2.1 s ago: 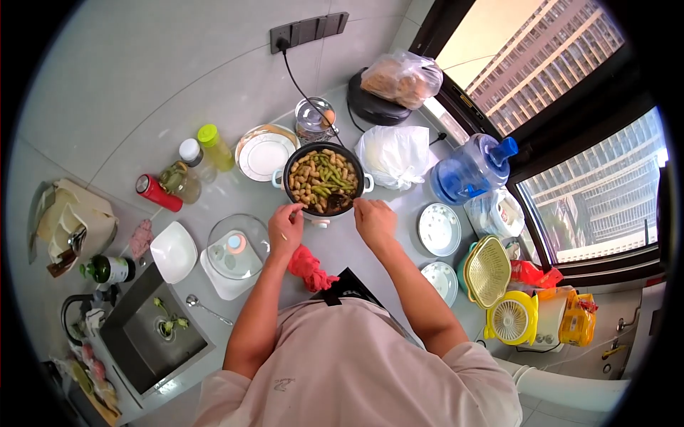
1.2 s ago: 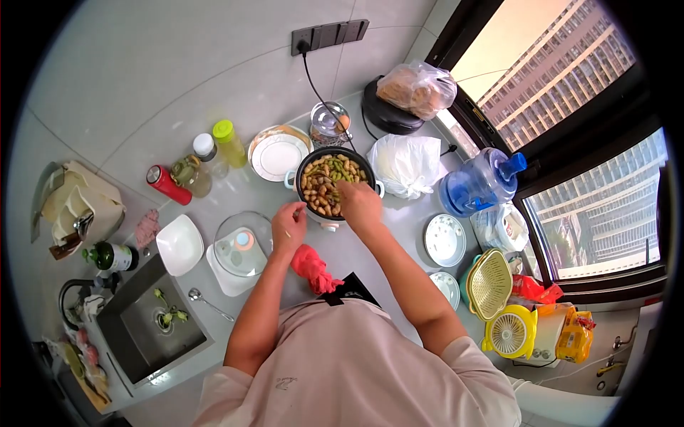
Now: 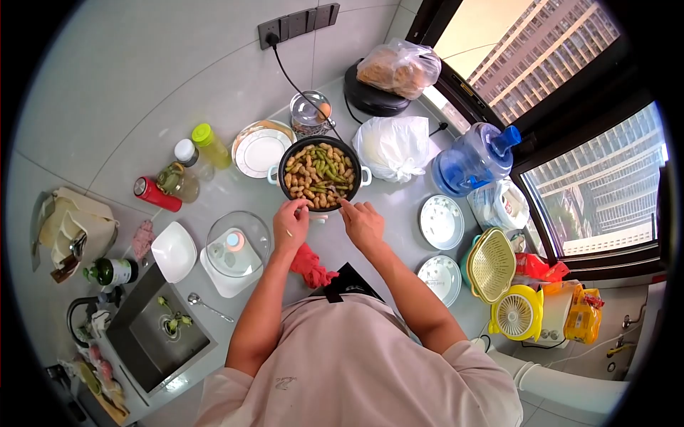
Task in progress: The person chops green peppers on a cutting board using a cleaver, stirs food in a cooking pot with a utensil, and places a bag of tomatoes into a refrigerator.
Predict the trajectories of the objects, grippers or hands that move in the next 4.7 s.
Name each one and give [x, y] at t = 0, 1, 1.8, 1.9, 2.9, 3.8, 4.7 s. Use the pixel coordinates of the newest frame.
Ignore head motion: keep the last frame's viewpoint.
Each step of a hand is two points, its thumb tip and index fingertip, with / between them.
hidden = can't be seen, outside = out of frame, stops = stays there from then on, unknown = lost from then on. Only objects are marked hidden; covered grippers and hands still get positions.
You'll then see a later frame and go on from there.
metal stirring spoon: [338, 196] [346, 210] [346, 210] [346, 210] [346, 210] hidden hidden
glass pot lid: [237, 243] [232, 247] [299, 167] [316, 165] stops
left hand: [306, 207]/[306, 201] [208, 266]/[206, 255] [257, 208]/[256, 191] [273, 202]/[274, 185] [255, 234]/[251, 218] [177, 386]/[168, 381] [144, 422]/[139, 419]
right hand: [344, 211]/[345, 203] [233, 251]/[227, 238] [295, 172]/[293, 156] [312, 167]/[311, 151] [279, 218]/[274, 204] [175, 385]/[173, 382] [139, 405]/[137, 403]

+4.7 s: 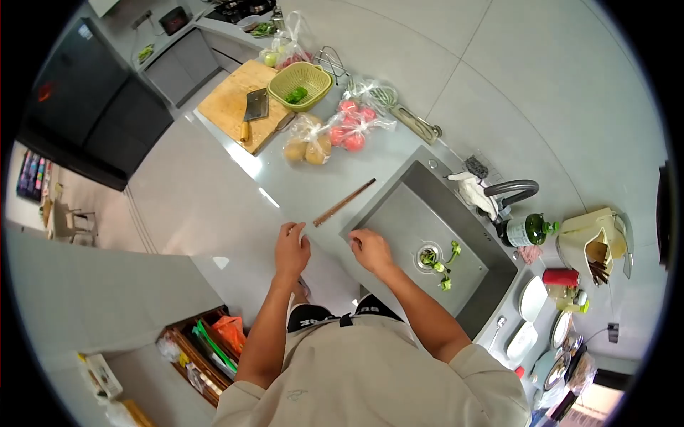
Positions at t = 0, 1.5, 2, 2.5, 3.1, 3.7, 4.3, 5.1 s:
clear bag of tomatoes: [352, 125] [352, 125] [353, 123] [354, 124] [356, 132] [351, 133] [357, 142] [364, 144]
left hand: [305, 238]/[304, 225] [283, 98]/[291, 92] [315, 105]/[324, 102] [335, 112]/[345, 105] [338, 115]/[342, 113] [334, 114]/[335, 112] [341, 91]/[346, 89] [350, 119]/[355, 114]
right hand: [355, 242]/[353, 235] [298, 114]/[302, 109] [348, 124]/[353, 122] [369, 112]/[372, 112] [372, 138]/[376, 134] [363, 126]/[371, 120] [388, 144]/[393, 142] [384, 134]/[384, 134]

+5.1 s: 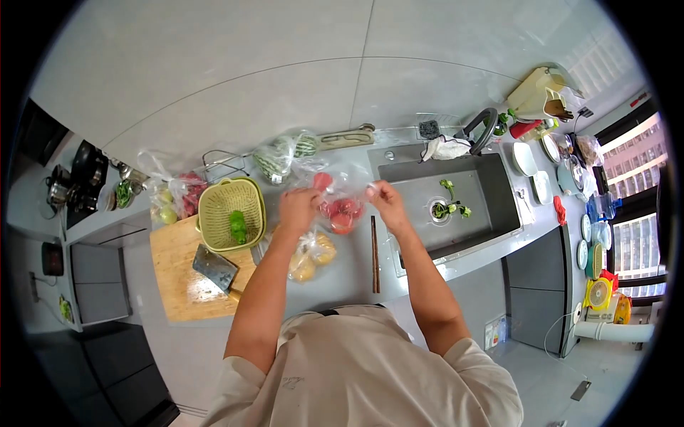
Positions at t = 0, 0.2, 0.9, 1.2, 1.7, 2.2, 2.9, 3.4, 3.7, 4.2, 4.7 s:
clear bag of tomatoes: [336, 202] [335, 203] [324, 204] [332, 206] [337, 206] [340, 199] [337, 205] [325, 208] [314, 208] [325, 203] [319, 196]
red tomato: hidden hidden [330, 204] [330, 204] [330, 204] [330, 204] [330, 204] [325, 206] [323, 205] [347, 180] hidden
left hand: [322, 204]/[318, 195] [285, 189]/[284, 185] [279, 197]/[280, 188] [323, 218]/[320, 216] [316, 229]/[313, 188] [319, 228]/[318, 186] [307, 219]/[307, 197] [302, 219]/[301, 195] [300, 221]/[299, 198] [305, 204]/[294, 179] [300, 180]/[297, 181]
right hand: [370, 191]/[369, 190] [403, 186]/[407, 180] [356, 214]/[354, 208] [362, 227]/[365, 222] [379, 225]/[379, 216] [377, 201]/[368, 182] [352, 237]/[348, 231] [330, 220]/[330, 207] [323, 217]/[327, 196] [343, 189]/[353, 170] [333, 191]/[330, 175]

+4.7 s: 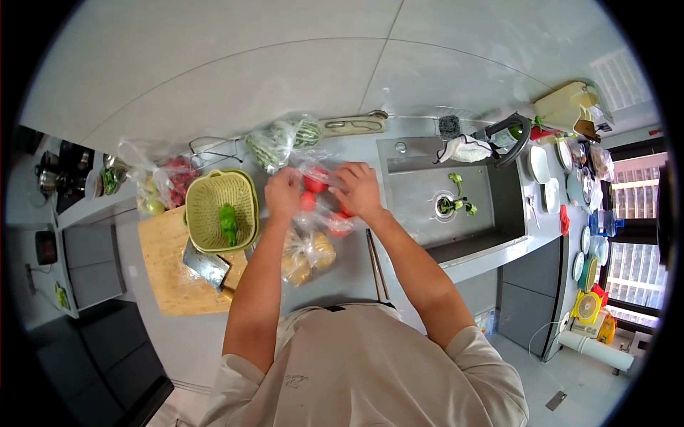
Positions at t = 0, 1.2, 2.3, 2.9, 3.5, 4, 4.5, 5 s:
clear bag of tomatoes: [321, 199] [317, 204] [325, 215] [299, 298] [301, 263] [288, 281] [297, 272] [302, 276]
red tomato: [308, 202] [318, 200] [340, 151] stops
left hand: [299, 176]/[295, 176] [288, 211]/[282, 183] [282, 216]/[275, 204] [262, 217]/[245, 170] [302, 214]/[309, 214] [285, 208]/[297, 202] [285, 224]/[295, 210] [296, 240]/[299, 231]
right hand: [336, 191]/[334, 173] [315, 214]/[321, 183] [361, 206]/[370, 196] [371, 203]/[367, 180] [333, 219]/[323, 199] [312, 235]/[299, 227] [325, 225]/[311, 225] [320, 226]/[313, 226]

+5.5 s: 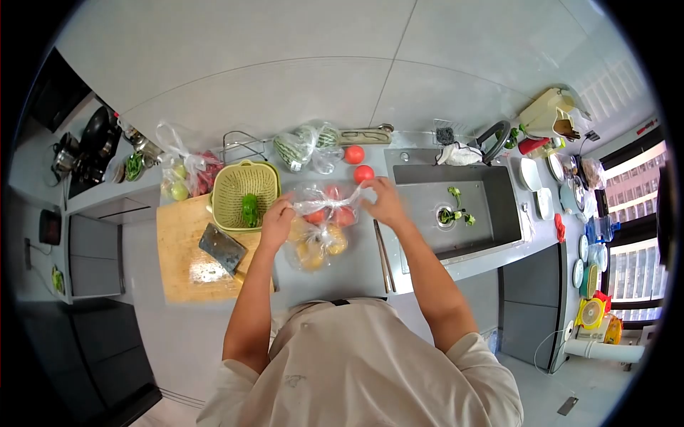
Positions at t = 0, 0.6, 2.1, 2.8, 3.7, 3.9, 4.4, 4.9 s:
clear bag of tomatoes: [326, 207] [292, 203] [174, 261] stops
left hand: [291, 209]/[291, 213] [240, 220]/[244, 223] [96, 364]/[98, 360] [83, 387]/[82, 385] [72, 373]/[67, 371] [73, 375]/[68, 372] [76, 371]/[70, 363] [76, 376]/[70, 371]
right hand: [363, 198]/[365, 186] [309, 197]/[301, 187] [84, 323]/[77, 317] [80, 375]/[78, 372] [69, 350]/[75, 352] [71, 350]/[77, 353] [75, 347]/[76, 346] [77, 335]/[77, 329]

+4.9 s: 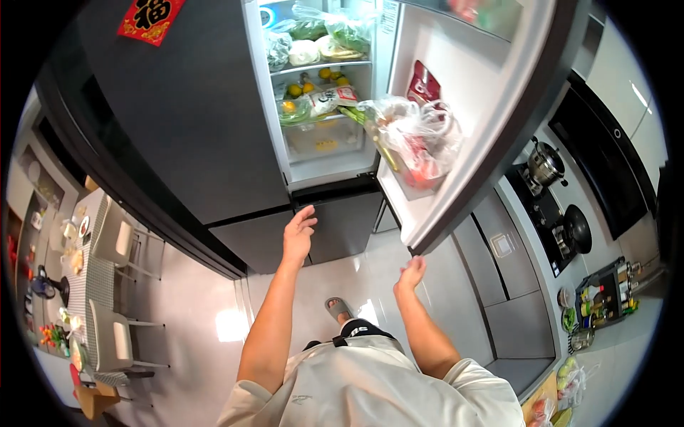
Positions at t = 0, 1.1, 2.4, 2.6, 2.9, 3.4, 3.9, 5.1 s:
clear bag of tomatoes: [543, 411] [543, 411] [543, 411] [543, 411] [543, 411] [543, 411] [543, 411] [552, 397]
dark refrigerator door with labels: [470, 123] [456, 119] stops
dark refrigerator door with red decoration: [187, 117] [183, 109] [75, 185] stops
left hand: [310, 229]/[312, 207] [236, 179]/[227, 171] [134, 280]/[122, 275] [151, 278]/[137, 277] [232, 250]/[220, 236] [457, 342]/[462, 323] [528, 419]/[534, 409] [547, 393]/[550, 390]
right hand: [417, 257]/[420, 252] [260, 153]/[274, 145] [150, 244]/[138, 223] [165, 240]/[152, 223] [274, 229]/[274, 211] [480, 365]/[487, 355] outside [557, 405]/[560, 401]

